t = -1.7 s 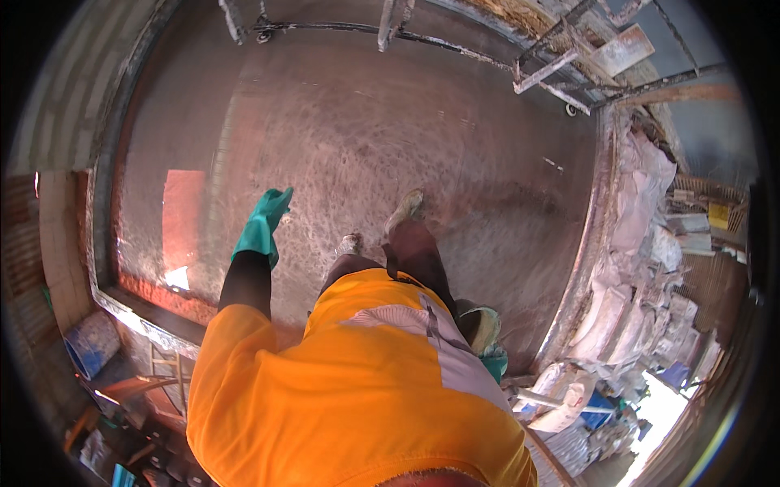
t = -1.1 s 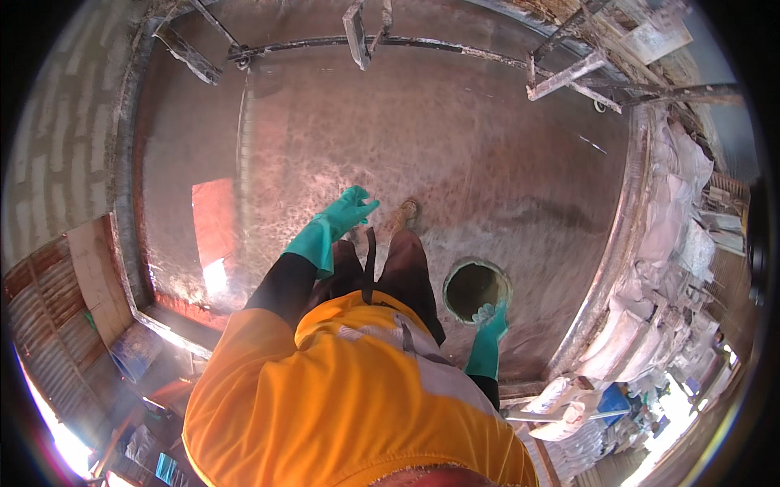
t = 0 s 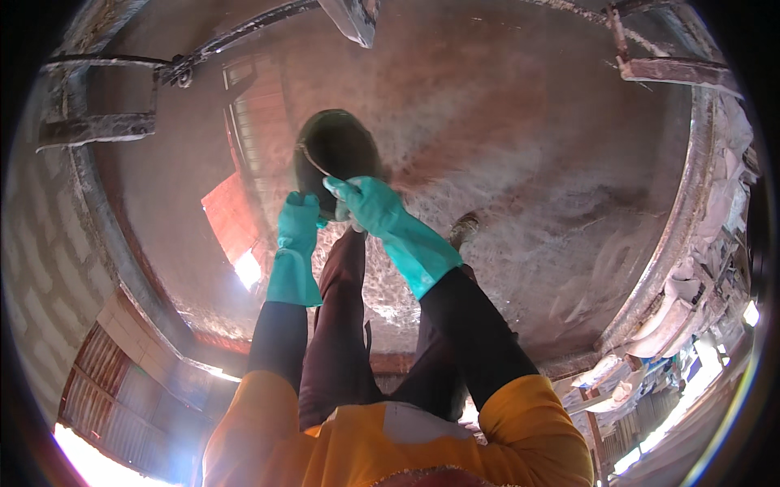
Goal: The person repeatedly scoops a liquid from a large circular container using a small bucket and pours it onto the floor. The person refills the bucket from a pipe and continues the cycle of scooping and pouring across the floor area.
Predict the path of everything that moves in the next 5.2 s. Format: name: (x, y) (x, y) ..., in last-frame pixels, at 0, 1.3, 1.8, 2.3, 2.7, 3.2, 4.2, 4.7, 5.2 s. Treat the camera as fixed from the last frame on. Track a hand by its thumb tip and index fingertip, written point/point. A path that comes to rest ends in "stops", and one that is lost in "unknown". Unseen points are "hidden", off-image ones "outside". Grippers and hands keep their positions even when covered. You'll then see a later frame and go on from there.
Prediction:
small green bucket: (338, 161) (566, 149) (554, 276) (550, 341) (566, 377) (531, 398) (432, 422) (400, 415) (403, 425)
left hand: (312, 195)/(313, 202) (532, 142)/(511, 127) (537, 260)/(538, 220) (544, 312)/(562, 268) (571, 369)/(599, 332) (628, 288)/(627, 278) (630, 333)/(626, 328) (612, 363)/(611, 361) (604, 366)/(618, 349)
right hand: (332, 181)/(345, 211) (588, 155)/(580, 168) (579, 291)/(568, 295) (559, 363)/(545, 365) (567, 384)/(558, 385) (528, 412)/(526, 406) (413, 448)/(412, 440) (373, 437)/(374, 428) (376, 450)/(376, 441)

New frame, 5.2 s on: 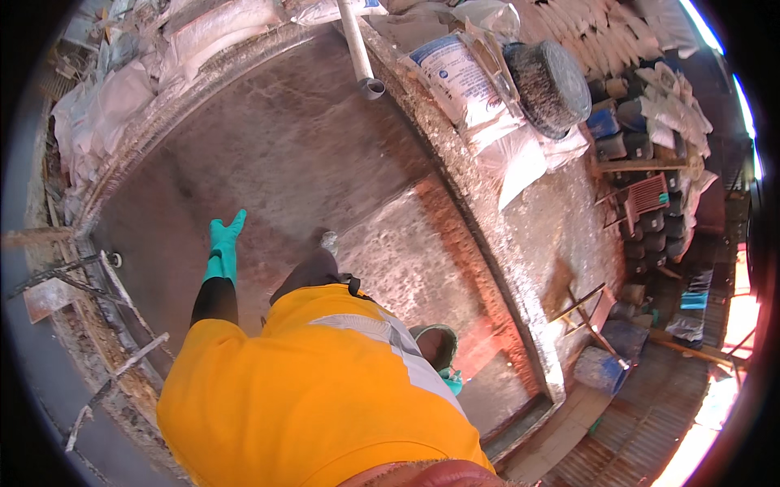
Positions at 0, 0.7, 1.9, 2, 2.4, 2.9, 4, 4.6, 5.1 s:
small green bucket: (433, 348) (448, 298) (442, 142) (424, 138) (365, 144) (368, 125) (371, 98) (371, 95) (374, 88)
left hand: (242, 215)/(223, 220) (254, 140)/(256, 148) (327, 174)/(333, 180) (327, 175)/(333, 181) (334, 187)/(331, 185) (328, 186)/(326, 193) (335, 146)/(334, 155) (331, 145)/(330, 154) (332, 136)/(333, 144)
right hand: (464, 371)/(458, 367) (491, 318)/(484, 315) (469, 118)/(464, 121) (450, 111)/(445, 113) (373, 96)/(367, 109) (350, 92)/(369, 114) (356, 63)/(365, 81) (359, 55)/(370, 78) (361, 48)/(383, 67)

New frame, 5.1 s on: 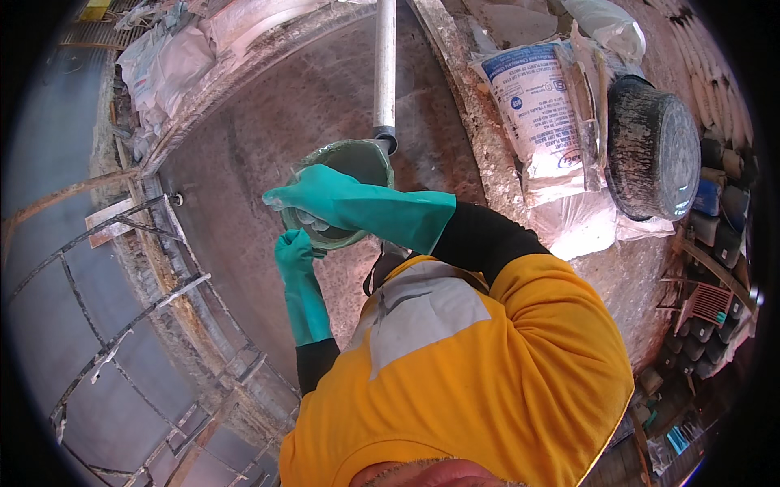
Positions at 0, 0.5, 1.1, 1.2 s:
left hand: (301, 229)/(302, 237) (296, 226)/(297, 236) (287, 226)/(285, 232) (287, 227)/(285, 232)
right hand: (274, 201)/(308, 216) (273, 202)/(303, 217) (263, 204)/(292, 220) (263, 205)/(292, 220)

